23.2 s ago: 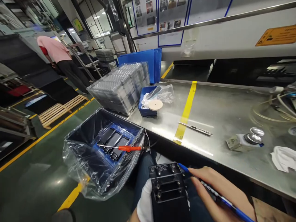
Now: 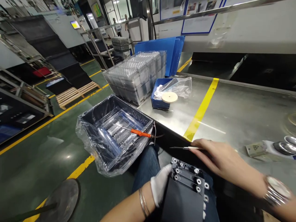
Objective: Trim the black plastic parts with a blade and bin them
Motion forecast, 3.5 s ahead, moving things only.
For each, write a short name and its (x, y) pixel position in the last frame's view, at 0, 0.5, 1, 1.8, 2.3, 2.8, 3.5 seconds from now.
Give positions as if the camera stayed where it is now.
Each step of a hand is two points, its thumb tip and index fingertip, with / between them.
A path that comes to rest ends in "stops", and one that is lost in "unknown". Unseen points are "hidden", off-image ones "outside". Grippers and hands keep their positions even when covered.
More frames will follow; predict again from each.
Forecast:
stack of black plastic parts: hidden hidden (178, 196) (178, 195) (166, 175) hidden hidden
slim metal craft knife: (197, 149) (203, 179) (204, 183) (205, 183) (207, 168) (195, 170) (194, 166)
right hand: (193, 154)/(194, 156) (201, 180)/(198, 183) (204, 187)/(196, 186) (201, 183)/(194, 181) (206, 173)/(197, 166) (194, 171)/(186, 163) (195, 167)/(186, 161)

